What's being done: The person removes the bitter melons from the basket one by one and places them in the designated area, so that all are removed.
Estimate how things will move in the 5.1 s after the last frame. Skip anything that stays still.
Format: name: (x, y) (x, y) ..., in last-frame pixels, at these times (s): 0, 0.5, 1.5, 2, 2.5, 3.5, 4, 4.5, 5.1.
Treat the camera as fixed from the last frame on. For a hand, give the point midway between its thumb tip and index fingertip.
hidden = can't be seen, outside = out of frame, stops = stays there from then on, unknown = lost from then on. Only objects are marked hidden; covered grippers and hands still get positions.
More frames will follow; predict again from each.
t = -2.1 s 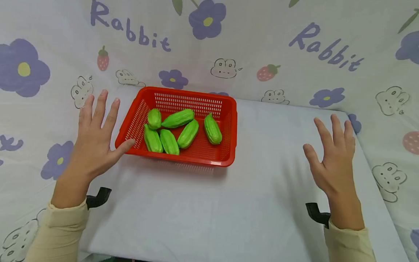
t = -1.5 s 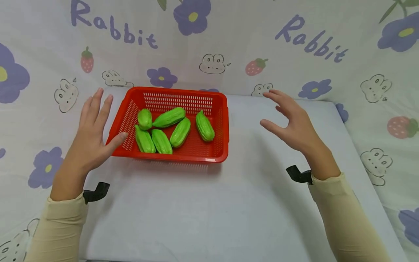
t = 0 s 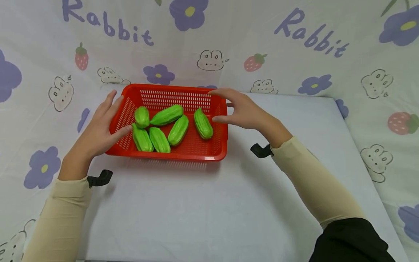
green bitter melon: (203, 124) (203, 124) (203, 124) (203, 124) (203, 124) (200, 124) (198, 123) (200, 117) (207, 112)
left hand: (139, 114) (143, 115) (142, 119) (142, 121) (137, 123) stops
right hand: (214, 109) (208, 111) (204, 114) (196, 123) (199, 126) (199, 127) (198, 124) (201, 120) (208, 116)

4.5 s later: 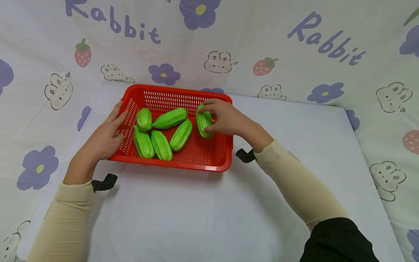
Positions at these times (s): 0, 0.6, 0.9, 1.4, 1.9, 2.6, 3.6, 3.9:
green bitter melon: (205, 122) (213, 117) (216, 114) (226, 110) (236, 109) (248, 113) (247, 124) (245, 127)
right hand: (206, 124) (214, 120) (217, 117) (227, 113) (236, 111) (247, 114) (244, 123) (244, 126)

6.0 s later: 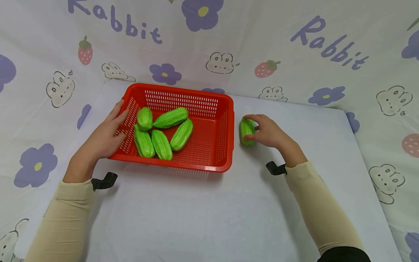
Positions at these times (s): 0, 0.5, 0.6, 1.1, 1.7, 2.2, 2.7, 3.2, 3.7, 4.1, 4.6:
right hand: (244, 128) (246, 121) (246, 119) (241, 114) (233, 112) (225, 112) (219, 109) (209, 109) (202, 110) (197, 110) (193, 112)

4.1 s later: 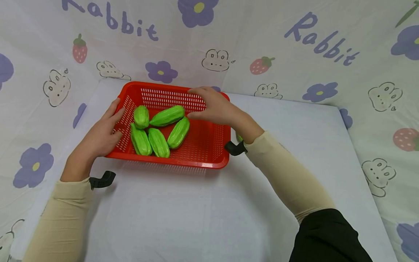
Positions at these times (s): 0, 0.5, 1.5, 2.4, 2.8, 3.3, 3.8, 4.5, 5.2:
green bitter melon: (179, 132) (179, 132) (179, 132) (178, 132) (179, 133) (184, 134) (188, 131) (189, 126) (195, 119)
right hand: (194, 107) (190, 110) (183, 118) (183, 128) (182, 128) (183, 129) (186, 126) (189, 121) (194, 115)

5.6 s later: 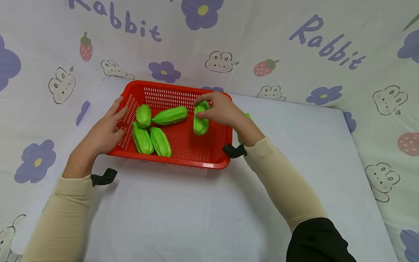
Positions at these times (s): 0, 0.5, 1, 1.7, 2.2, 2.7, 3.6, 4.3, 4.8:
green bitter melon: (202, 118) (212, 112) (225, 108) (234, 111) (242, 113) (255, 116) (264, 127) (263, 133) (261, 134)
right hand: (200, 113) (208, 109) (219, 106) (230, 104) (240, 105) (250, 109) (258, 119) (260, 125) (259, 124)

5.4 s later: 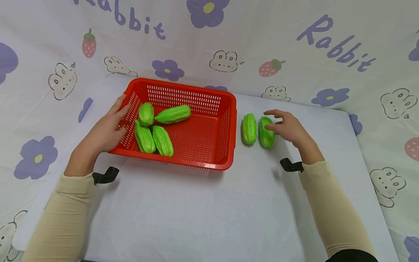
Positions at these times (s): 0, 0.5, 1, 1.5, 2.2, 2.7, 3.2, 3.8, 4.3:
right hand: (263, 121) (262, 112) (252, 102) (232, 98) (207, 100) (194, 103) (186, 108) (182, 112) (181, 118)

